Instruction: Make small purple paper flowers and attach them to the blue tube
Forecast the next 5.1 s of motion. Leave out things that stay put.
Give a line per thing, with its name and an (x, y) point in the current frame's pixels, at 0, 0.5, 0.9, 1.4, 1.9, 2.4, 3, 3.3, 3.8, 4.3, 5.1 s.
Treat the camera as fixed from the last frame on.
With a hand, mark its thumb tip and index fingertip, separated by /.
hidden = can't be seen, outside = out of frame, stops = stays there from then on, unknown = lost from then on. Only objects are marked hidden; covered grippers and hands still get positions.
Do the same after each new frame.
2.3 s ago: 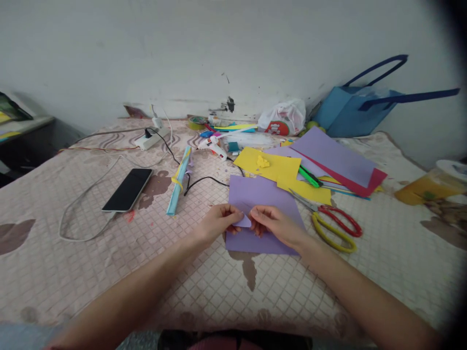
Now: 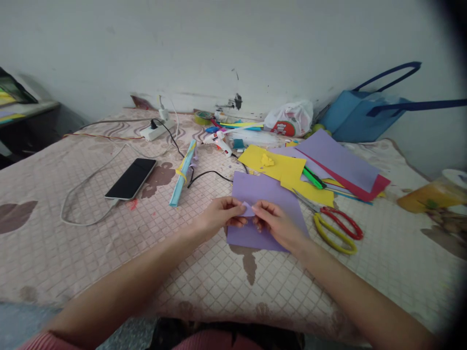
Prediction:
left hand: (249, 207)/(245, 210) (251, 211)/(246, 212) (251, 209)/(247, 211) (249, 212)/(246, 209) (250, 214)/(250, 211) (252, 213)/(250, 211) (251, 216)/(252, 213) (251, 212)/(251, 209) (251, 215)/(249, 210) (252, 210)/(246, 216) (247, 207)/(249, 219)
right hand: (253, 207)/(256, 216) (258, 206)/(255, 207) (255, 210)/(254, 208) (257, 213)/(252, 215) (255, 215)/(250, 214) (253, 213)/(254, 212) (250, 212)/(255, 213) (252, 210)/(254, 210) (253, 213)/(253, 204) (253, 212)/(252, 207) (252, 215)/(249, 208)

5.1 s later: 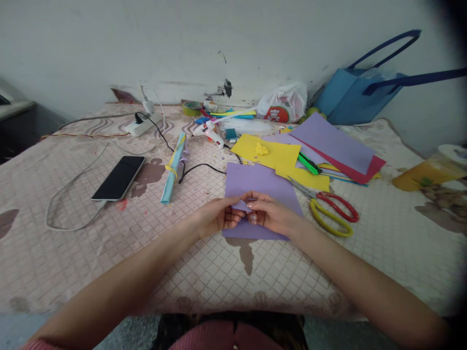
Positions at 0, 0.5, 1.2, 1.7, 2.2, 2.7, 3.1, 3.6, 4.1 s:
left hand: (241, 198)/(243, 211) (242, 197)/(240, 206) (244, 201)/(238, 204) (246, 206)/(242, 209) (246, 201)/(240, 210) (241, 201)/(236, 203) stops
right hand: (245, 206)/(243, 199) (246, 206)/(244, 195) (247, 205)/(250, 202) (249, 204)/(255, 210) (247, 200)/(250, 210) (249, 205)/(243, 198) (249, 210)/(240, 209) (248, 205)/(241, 200) (245, 206)/(244, 200)

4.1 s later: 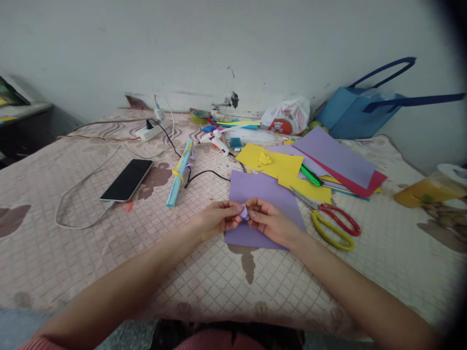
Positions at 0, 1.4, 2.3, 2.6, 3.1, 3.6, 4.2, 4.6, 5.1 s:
left hand: (244, 209)/(242, 210) (247, 216)/(240, 209) (248, 216)/(243, 208) (247, 217)/(242, 209) (247, 216)/(243, 204) (250, 217)/(244, 205) (251, 217)/(245, 205) (252, 218)/(246, 207) (247, 215)/(249, 210)
right hand: (248, 213)/(248, 207) (245, 214)/(248, 215) (246, 208)/(250, 210) (246, 208)/(251, 204) (247, 207)/(251, 202) (245, 209)/(251, 215) (246, 207)/(249, 214) (247, 205)/(253, 212) (249, 211)/(256, 216)

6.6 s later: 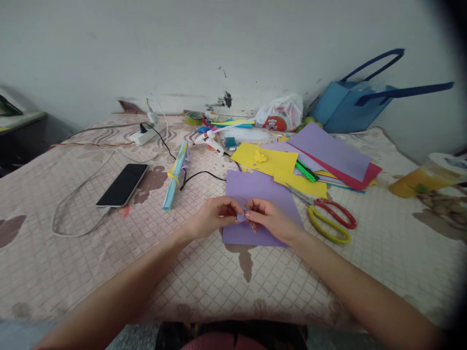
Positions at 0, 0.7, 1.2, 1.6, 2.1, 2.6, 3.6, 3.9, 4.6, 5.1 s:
left hand: (241, 221)/(242, 215) (237, 214)/(244, 211) (242, 215)/(243, 212) (239, 214)/(244, 214) (244, 213)/(238, 213) (243, 213)/(238, 203) (242, 211)/(238, 206) (242, 212)/(238, 207) (247, 218)/(240, 213) (239, 201)/(235, 214)
right hand: (243, 213)/(248, 215) (244, 212)/(250, 213) (243, 210)/(250, 215) (244, 207)/(250, 214) (242, 208)/(248, 214) (242, 210)/(244, 216) (240, 208)/(246, 215) (240, 209)/(245, 216) (235, 218)/(245, 221) (237, 215)/(242, 221)

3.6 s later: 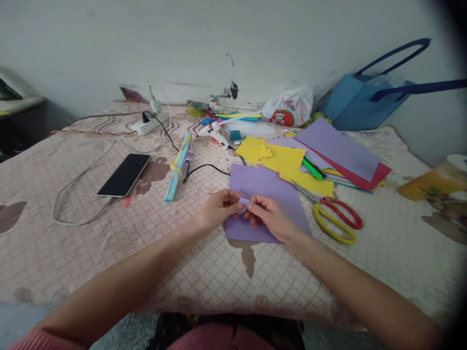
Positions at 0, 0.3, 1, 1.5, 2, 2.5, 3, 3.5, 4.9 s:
small folded purple paper piece: (244, 203) (243, 204) (244, 208) (239, 213) (241, 210) (245, 214) (242, 212) (244, 204) (242, 204)
left hand: (247, 206)/(242, 201) (246, 207)/(243, 202) (252, 213)/(245, 208) (244, 196)/(240, 209) (247, 209)/(239, 211) (253, 213)/(242, 214) (250, 204)/(240, 212) (245, 204)/(238, 210) (240, 198)/(240, 207)
right hand: (245, 203)/(250, 211) (245, 204)/(249, 211) (239, 214)/(249, 217) (241, 210)/(246, 217) (244, 204)/(249, 214) (245, 202)/(250, 213) (240, 213)/(247, 216) (242, 207)/(249, 213) (251, 207)/(240, 207)

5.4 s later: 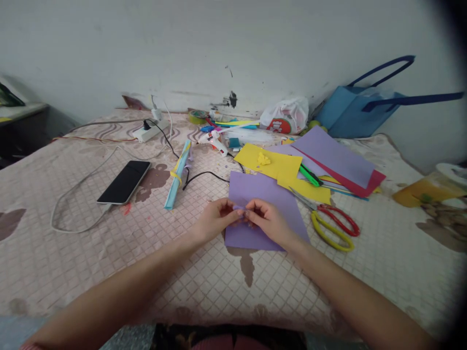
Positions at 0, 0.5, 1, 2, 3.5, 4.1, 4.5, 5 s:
left hand: (245, 211)/(239, 213) (244, 212)/(244, 208) (246, 213)/(241, 215) (236, 204)/(241, 207) (245, 217)/(244, 208) stops

